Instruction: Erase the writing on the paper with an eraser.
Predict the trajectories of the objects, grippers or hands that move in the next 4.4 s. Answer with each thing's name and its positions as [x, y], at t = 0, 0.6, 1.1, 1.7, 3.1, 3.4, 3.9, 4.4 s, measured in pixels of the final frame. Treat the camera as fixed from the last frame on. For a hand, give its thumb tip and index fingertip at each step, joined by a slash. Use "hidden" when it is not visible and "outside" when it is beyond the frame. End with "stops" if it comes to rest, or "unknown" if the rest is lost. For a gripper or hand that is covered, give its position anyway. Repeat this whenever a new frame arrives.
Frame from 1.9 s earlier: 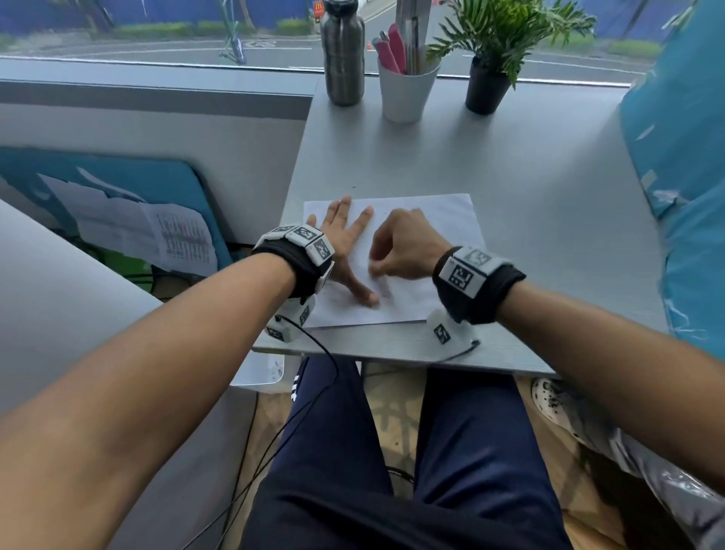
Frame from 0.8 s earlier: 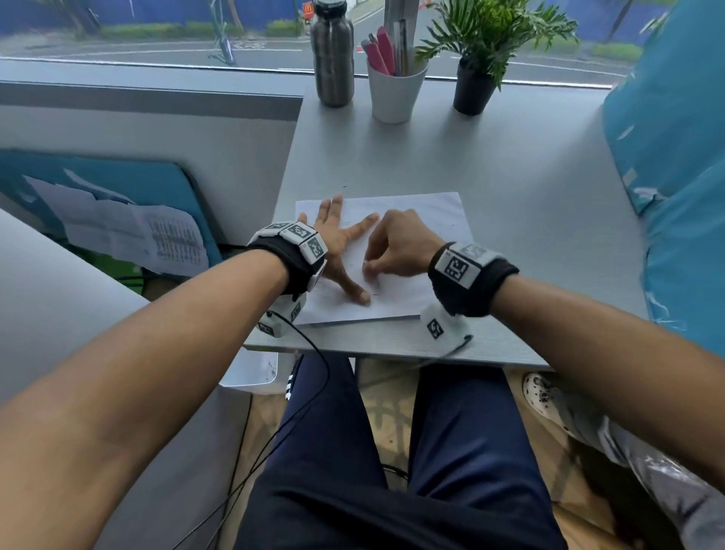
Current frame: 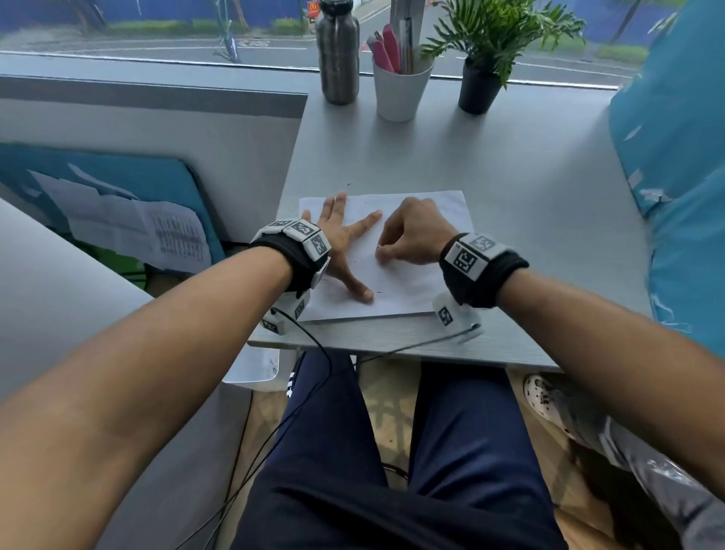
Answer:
small white eraser: [379, 259] [381, 262] [381, 272] [390, 257] [396, 274] [399, 266] [404, 276] [424, 249]
left hand: [373, 302]/[379, 210] [375, 301]/[383, 225] [375, 308]/[383, 223] [375, 310]/[384, 221] [374, 312]/[398, 230] [373, 311]/[398, 226] [375, 313]/[400, 226] [370, 278]/[372, 231]
right hand: [375, 261]/[377, 255] [382, 254]/[384, 254] [382, 267]/[383, 262] [386, 261]/[388, 255] [390, 274]/[393, 270] [396, 273]/[398, 269] [401, 277]/[403, 273] [422, 253]/[429, 250]

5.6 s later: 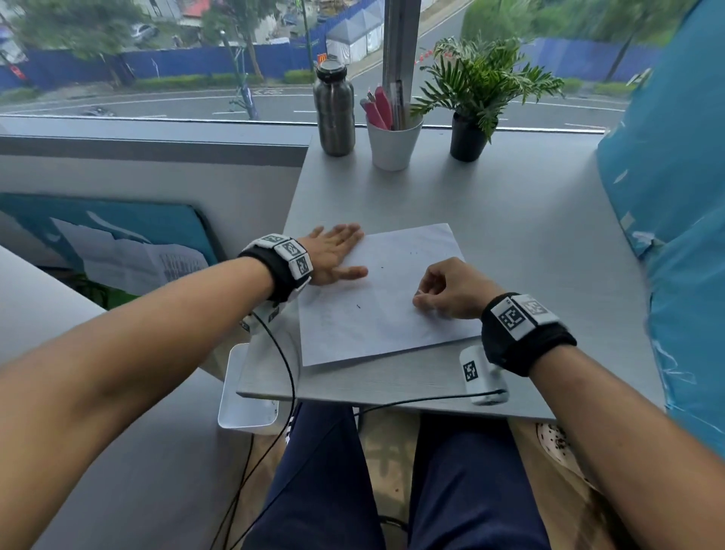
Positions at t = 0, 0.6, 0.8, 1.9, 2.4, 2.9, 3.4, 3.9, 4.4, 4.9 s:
small white eraser: [418, 296] [417, 295] [417, 295] [417, 295] [423, 299] [366, 326] [367, 338] stops
left hand: [365, 274]/[363, 232] [363, 266]/[358, 225] [371, 306]/[389, 255] [343, 278]/[350, 237] [340, 329]/[342, 263] [352, 366]/[366, 287] [355, 365]/[367, 285] [359, 366]/[367, 283] [359, 369]/[375, 291] [359, 370]/[375, 291]
right hand: [416, 300]/[423, 298] [414, 299]/[422, 297] [413, 299]/[422, 297] [415, 300]/[422, 299] [419, 304]/[426, 302] [366, 329]/[369, 327] [366, 334]/[372, 336] stops

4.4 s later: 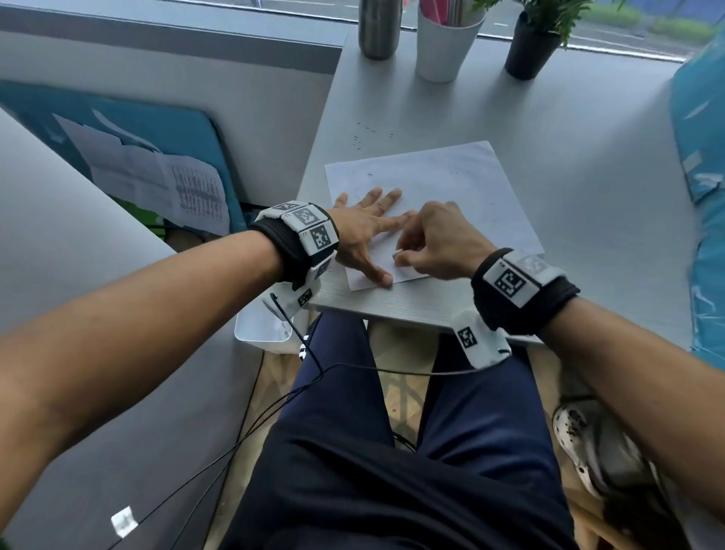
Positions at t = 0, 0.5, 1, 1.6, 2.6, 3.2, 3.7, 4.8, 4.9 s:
small white eraser: [398, 255] [401, 253] [399, 239] [404, 237] [402, 226] [387, 217] [388, 252] [389, 236] [389, 244]
left hand: [391, 286]/[412, 211] [391, 288]/[412, 211] [390, 288]/[409, 209] [389, 288]/[408, 203] [386, 289]/[397, 193] [388, 287]/[384, 183] stops
right hand: [401, 252]/[402, 252] [403, 251]/[404, 254] [401, 238]/[403, 235] [404, 241]/[404, 242] [402, 230]/[405, 232] [390, 221]/[395, 222] [391, 257]/[393, 255] [391, 238]/[396, 235] [392, 249]/[395, 245]

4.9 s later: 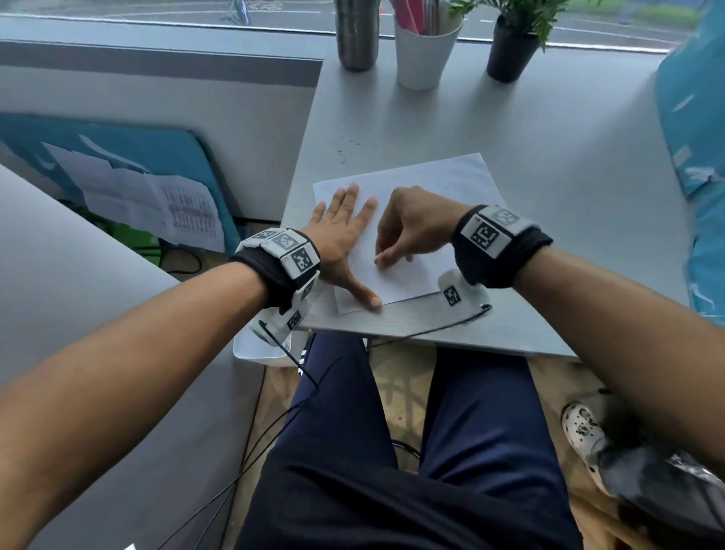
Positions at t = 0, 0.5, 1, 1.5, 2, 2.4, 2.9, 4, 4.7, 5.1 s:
small white eraser: [377, 260] [369, 235] [372, 207] [426, 217] [427, 219] [428, 220] [373, 199] [368, 223] [365, 188] [406, 232]
left hand: [379, 306]/[372, 196] [380, 306]/[362, 193] [380, 305]/[363, 194] [376, 287]/[374, 200] [394, 319]/[427, 281] [372, 257]/[361, 185] [380, 270]/[357, 178] [381, 271]/[353, 177] [381, 272]/[354, 177] [391, 264]/[352, 175]
right hand: [381, 265]/[384, 260] [372, 236]/[374, 233] [374, 209]/[375, 207] [426, 223]/[431, 221] [425, 223]/[430, 220] [425, 221]/[431, 221] [376, 200]/[371, 198] [370, 223]/[369, 217] [372, 185]/[368, 189] [411, 229]/[411, 229]

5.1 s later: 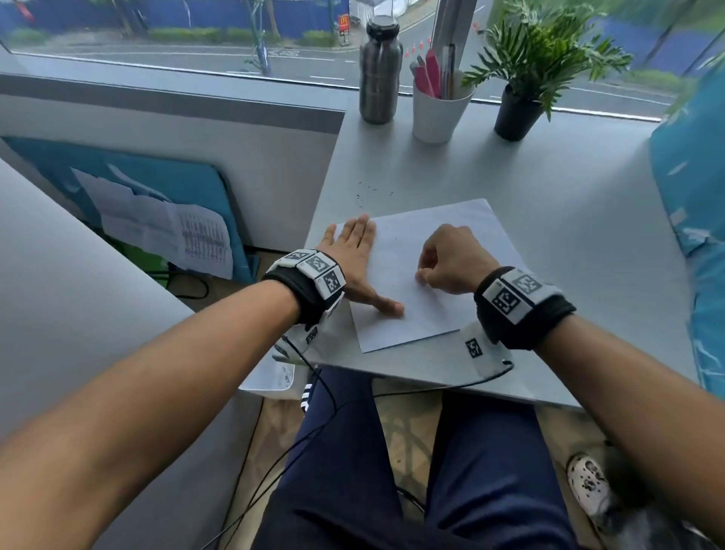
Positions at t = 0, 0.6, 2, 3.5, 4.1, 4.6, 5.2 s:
white sheet of paper: [431, 272] [448, 258] [459, 256] [465, 253] [471, 254] stops
small white eraser: [419, 276] [467, 255] [451, 280] [464, 269] [476, 291] [442, 320] [442, 323]
left hand: [404, 307]/[370, 219] [417, 319]/[420, 295] [437, 330]/[446, 240] [437, 334]/[447, 239] [444, 344]/[472, 264] [442, 349]/[473, 263] [444, 351]/[474, 263]
right hand: [424, 273]/[424, 273] [474, 253]/[467, 254] [451, 274]/[453, 274] [463, 264]/[467, 266] [473, 291]/[473, 287] [448, 318]/[452, 322] [448, 322]/[450, 322]

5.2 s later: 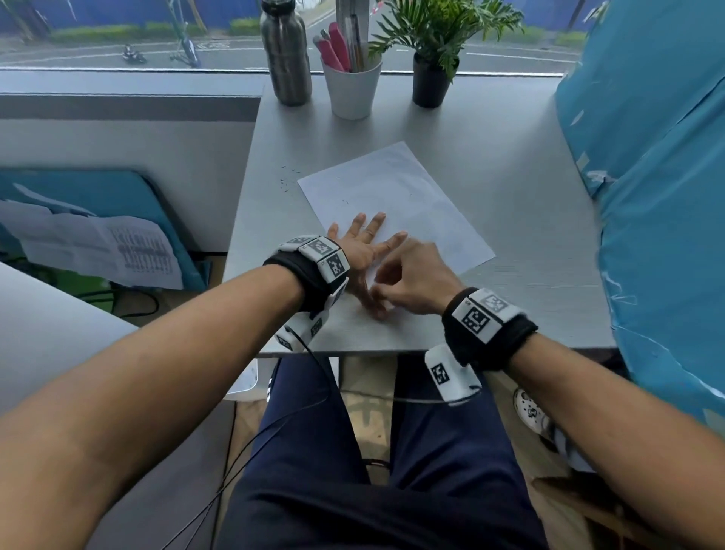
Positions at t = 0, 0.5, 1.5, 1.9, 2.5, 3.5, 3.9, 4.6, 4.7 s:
white sheet of paper: [395, 221] [394, 222] [394, 222] [389, 227] [375, 231] stops
small white eraser: [375, 293] [416, 266] [385, 280] [446, 252] [397, 278] [450, 251] [455, 246] [457, 248] [452, 245]
left hand: [382, 319]/[402, 231] [384, 320]/[402, 230] [389, 319]/[403, 230] [380, 326]/[396, 236] [398, 314]/[423, 237] [399, 313]/[420, 233] stops
right hand: [380, 290]/[382, 290] [414, 261]/[419, 261] [386, 278]/[393, 279] [448, 249]/[454, 248] [402, 272]/[404, 277] [451, 246]/[458, 249] [454, 242]/[462, 244] [456, 244]/[463, 247] [450, 242]/[458, 243]

